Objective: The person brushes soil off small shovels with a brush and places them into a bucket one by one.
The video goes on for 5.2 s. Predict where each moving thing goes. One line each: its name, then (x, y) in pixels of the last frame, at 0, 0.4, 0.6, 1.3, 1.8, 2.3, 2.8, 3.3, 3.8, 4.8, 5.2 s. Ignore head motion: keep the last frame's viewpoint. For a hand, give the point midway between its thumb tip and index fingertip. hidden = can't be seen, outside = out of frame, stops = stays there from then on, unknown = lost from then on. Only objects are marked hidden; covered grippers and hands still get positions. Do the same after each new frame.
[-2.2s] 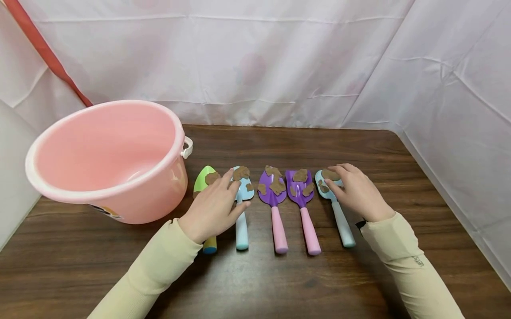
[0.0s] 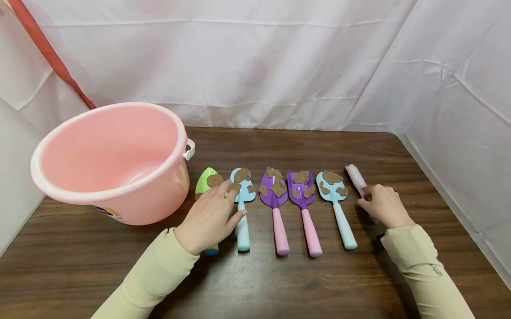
pink scrub brush: (360, 186) (365, 185) (366, 185) (370, 184) (372, 177) (367, 171) (360, 172) (357, 174) (358, 173) (349, 171) (338, 172)
green shovel with yellow handle: (205, 185) (205, 185) (205, 185) (205, 185) (205, 185) (205, 185) (205, 185) (215, 194) (212, 195) (244, 177) (259, 175)
left hand: (233, 204) (232, 204) (229, 204) (220, 205) (216, 205) (209, 209) (207, 225) (198, 226) (197, 221) (222, 204) (235, 203)
right hand: (360, 203) (365, 203) (364, 202) (368, 198) (369, 190) (364, 184) (357, 185) (354, 187) (354, 186) (346, 185) (337, 187)

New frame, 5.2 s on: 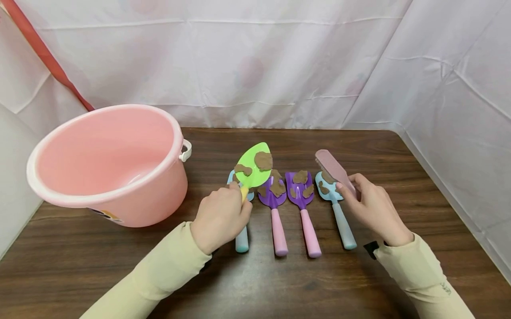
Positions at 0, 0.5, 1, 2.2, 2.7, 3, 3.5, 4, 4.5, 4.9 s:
pink scrub brush: (336, 171) (315, 171) (288, 184) (281, 187) (286, 182) (288, 179) (309, 169) (283, 184) (268, 193) (273, 189)
green shovel with yellow handle: (249, 176) (263, 177) (262, 181) (261, 185) (261, 184) (261, 185) (257, 186) (261, 187) stops
left hand: (232, 203) (245, 205) (246, 208) (246, 213) (245, 215) (245, 215) (242, 217) (245, 216) stops
right hand: (335, 187) (316, 189) (294, 200) (289, 203) (291, 198) (293, 195) (311, 185) (291, 200) (279, 209) (281, 204)

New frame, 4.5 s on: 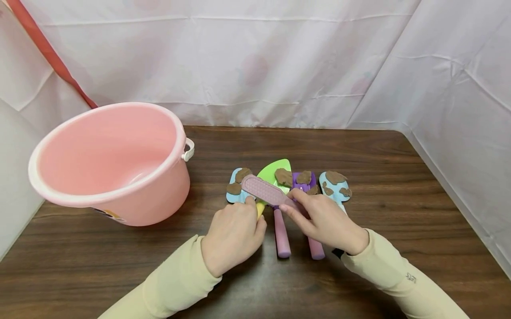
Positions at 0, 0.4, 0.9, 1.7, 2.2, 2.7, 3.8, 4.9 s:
pink scrub brush: (271, 194) (276, 190) (281, 186) (300, 168) (273, 193) (281, 186) (306, 167) (271, 192)
right hand: (282, 211) (285, 206) (288, 202) (304, 187) (282, 209) (287, 202) (308, 186) (279, 208)

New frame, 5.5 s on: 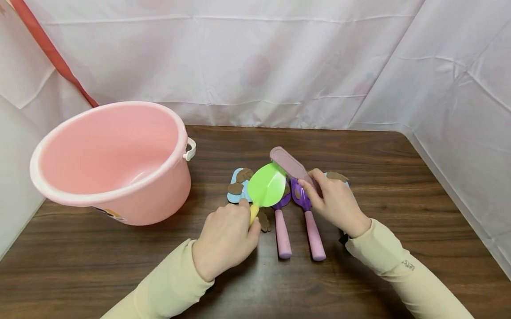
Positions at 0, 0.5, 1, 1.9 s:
pink scrub brush: (295, 168) (301, 160) (293, 181) (274, 202)
green shovel with yellow handle: (262, 194) (260, 191) (258, 185) (261, 184)
left hand: (242, 224) (241, 221) (239, 216) (244, 213)
right hand: (299, 184) (305, 181) (294, 200) (277, 215)

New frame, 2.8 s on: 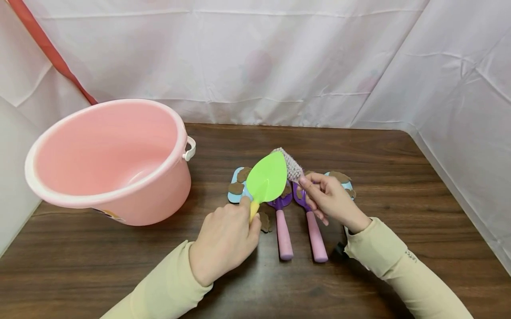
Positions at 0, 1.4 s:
pink scrub brush: (295, 172) (279, 200)
right hand: (294, 189) (281, 208)

